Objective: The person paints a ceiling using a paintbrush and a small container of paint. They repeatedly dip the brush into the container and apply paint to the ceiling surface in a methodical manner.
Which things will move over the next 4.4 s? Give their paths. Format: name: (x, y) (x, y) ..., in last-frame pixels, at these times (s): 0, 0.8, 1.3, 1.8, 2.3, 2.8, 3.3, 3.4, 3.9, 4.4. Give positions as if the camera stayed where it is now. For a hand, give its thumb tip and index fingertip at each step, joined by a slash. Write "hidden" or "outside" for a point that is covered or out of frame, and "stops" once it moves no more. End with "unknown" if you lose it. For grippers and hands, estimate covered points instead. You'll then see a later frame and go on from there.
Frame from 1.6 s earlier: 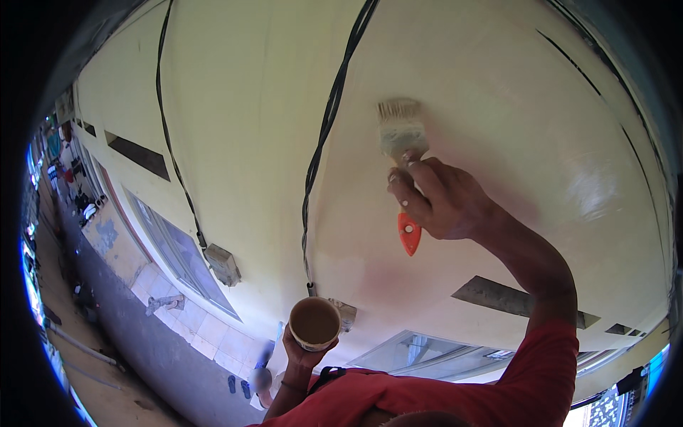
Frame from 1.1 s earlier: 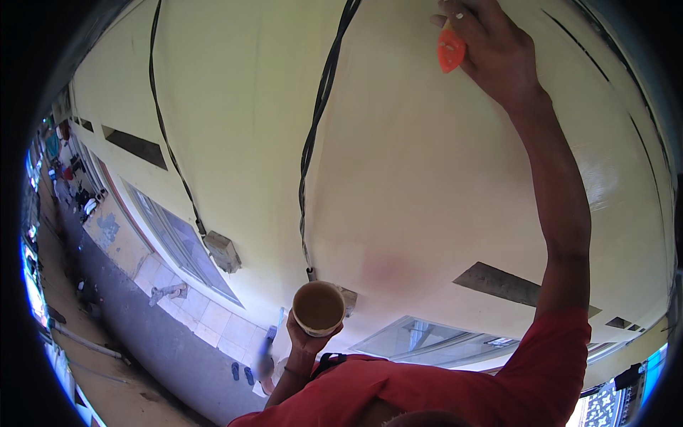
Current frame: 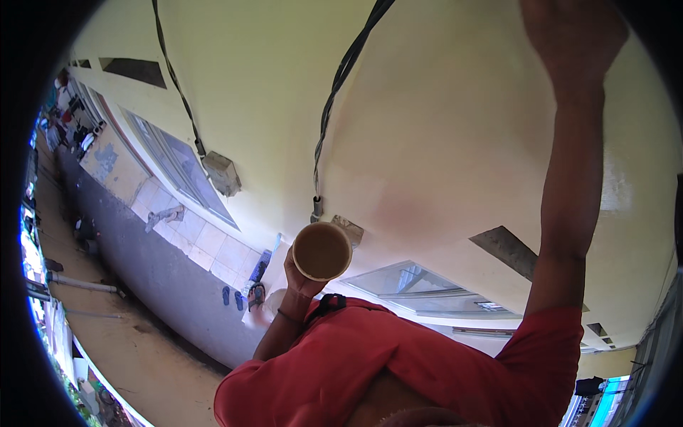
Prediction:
paintbrush with orange-tipped handle: hidden (442, 118) (377, 239) (358, 234) (313, 227) (291, 216) (291, 222) (293, 221) (310, 221) (314, 212)
small round paint container: (321, 252) (292, 266) (285, 277) (281, 277) (279, 248) (279, 234) (283, 236) (284, 237) (284, 235) (281, 230)
left hand: (293, 240)/(317, 231) (265, 258)/(283, 244) (258, 265)/(283, 247) (249, 268)/(269, 252) (248, 243)/(271, 226) (240, 228)/(263, 215) (241, 228)/(267, 213) (242, 228)/(268, 214) (242, 228)/(268, 216) (246, 224)/(268, 213)

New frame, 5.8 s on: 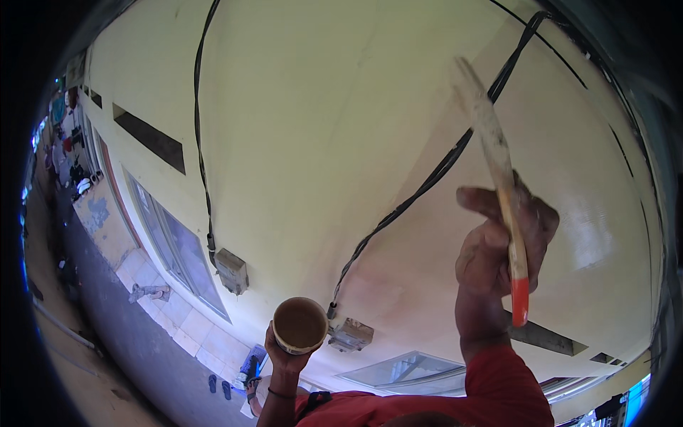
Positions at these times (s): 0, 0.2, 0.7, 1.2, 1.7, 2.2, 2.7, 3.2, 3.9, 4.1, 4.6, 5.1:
paintbrush with orange-tipped handle: (502, 181) (489, 80) (496, 41) (502, 19) (469, 69) (378, 224) (524, 23) (465, 83) (506, 19) (513, 20) (492, 37) (530, 30)
left hand: (270, 320)/(291, 308) (272, 323)/(294, 311) (266, 326)/(289, 311) (269, 326)/(291, 311) (268, 329)/(289, 313) stops
right hand: (495, 229)/(516, 185) (476, 87)/(485, 59) (489, 48)/(480, 18) (487, 18)/outside (446, 81)/(456, 54) (375, 229)/(374, 208) (524, 14)/(527, 7) (460, 86)/(456, 63) (495, 19)/outside (502, 20)/(506, 1) (480, 39)/(484, 20) (513, 22)/(518, 5)

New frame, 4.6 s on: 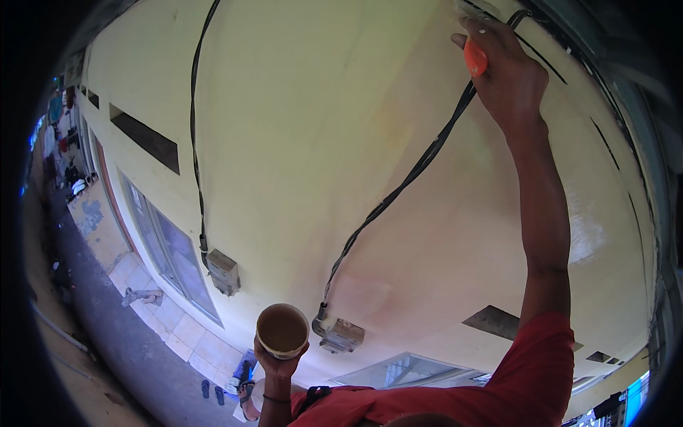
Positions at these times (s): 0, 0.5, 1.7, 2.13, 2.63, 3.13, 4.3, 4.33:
paintbrush with orange-tipped handle: (472, 36) (508, 28) (443, 34) (470, 25) (395, 154) (334, 252) (339, 246) (332, 255)
small round paint container: (283, 331) (281, 332) (273, 330) (277, 333) (278, 334) (270, 341) (271, 348) (272, 348)
left hand: (254, 331)/(275, 315) (253, 332)/(274, 316) (249, 330)/(268, 314) (251, 332)/(271, 317) (250, 334)/(267, 319) (244, 343)/(258, 328) (245, 352)/(256, 336) (245, 352)/(256, 337)
right hand: (460, 39)/(463, 20) (491, 21)/(495, 4) (461, 48)/(449, 23) (480, 38)/(470, 13) (392, 166)/(388, 156) (333, 264)/(331, 254) (339, 236)/(340, 221) (329, 251)/(330, 239)

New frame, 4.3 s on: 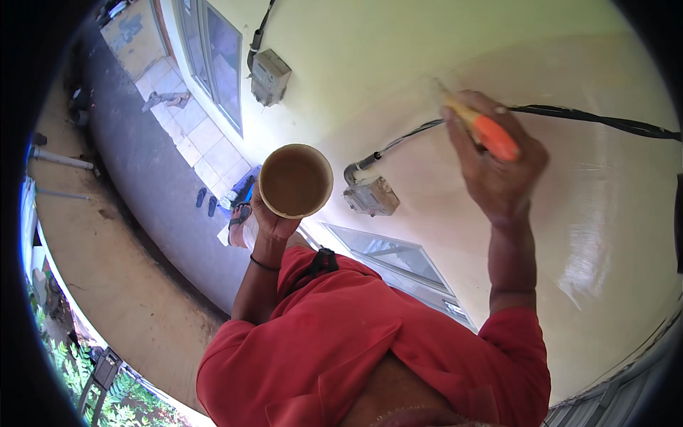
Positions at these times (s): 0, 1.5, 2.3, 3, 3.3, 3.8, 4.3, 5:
paintbrush with orange-tipped handle: (467, 115) (419, 122) (416, 194) (512, 218) (427, 201) (380, 192) (417, 191) (380, 205)
small round paint container: (296, 181) (286, 176) (299, 180) (319, 179) (333, 177) (342, 183) (340, 179) (328, 192)
left hand: (260, 177)/(282, 161) (254, 170)/(277, 155) (269, 171)/(296, 159) (287, 167)/(317, 156) (283, 160)/(318, 150) (290, 162)/(325, 151) (292, 159)/(323, 150) (280, 172)/(310, 159)
right hand: (465, 108)/(478, 95) (406, 133)/(409, 124) (459, 188)/(435, 187) (512, 244)/(539, 238) (420, 208)/(441, 192) (361, 194)/(370, 183) (413, 196)/(430, 185) (371, 212)/(385, 202)

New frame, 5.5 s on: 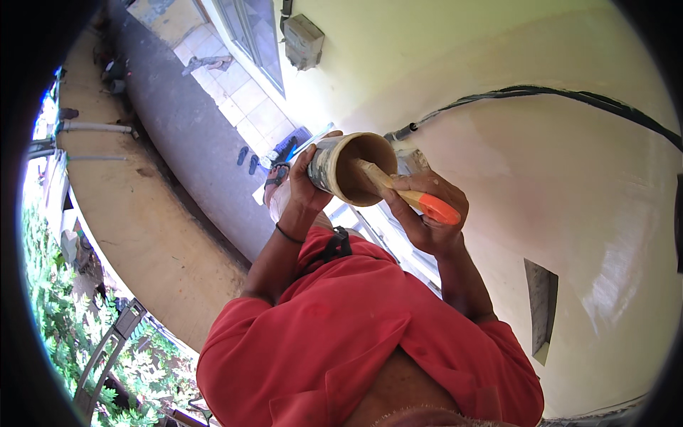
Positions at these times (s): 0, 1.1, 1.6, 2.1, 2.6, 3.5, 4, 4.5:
paintbrush with orange-tipped handle: (399, 191) (412, 196) (429, 186) (432, 175) (527, 161) (468, 101) (593, 104) hidden
small round paint container: (354, 169) (361, 170) (357, 157) (360, 154) (361, 148) (348, 146) stops
left hand: (308, 146)/(339, 135) (316, 143)/(348, 134) (311, 138)/(337, 131) (314, 138)/(339, 129) (314, 131)/(345, 122) (301, 134)/(331, 123) (311, 133)/(337, 122) (312, 134)/(343, 123)
right hand: (390, 193)/(402, 185) (399, 195)/(412, 186) (424, 198)/(447, 185) (465, 177)/(454, 173) (520, 177)/(549, 174) (462, 100)/(470, 90) (570, 83)/(586, 82) unknown

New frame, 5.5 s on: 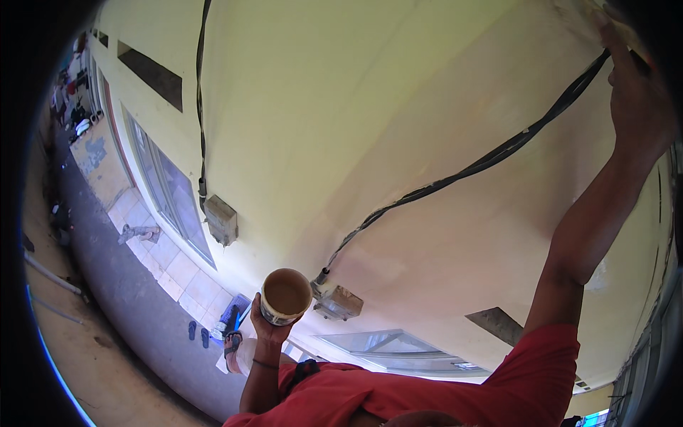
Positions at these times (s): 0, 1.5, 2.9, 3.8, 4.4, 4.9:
paintbrush with orange-tipped handle: (614, 37) (455, 154) (472, 207) (353, 262) (412, 235) (443, 227)
small round paint container: hidden (285, 300) (281, 309) (276, 314) (276, 314) (282, 312)

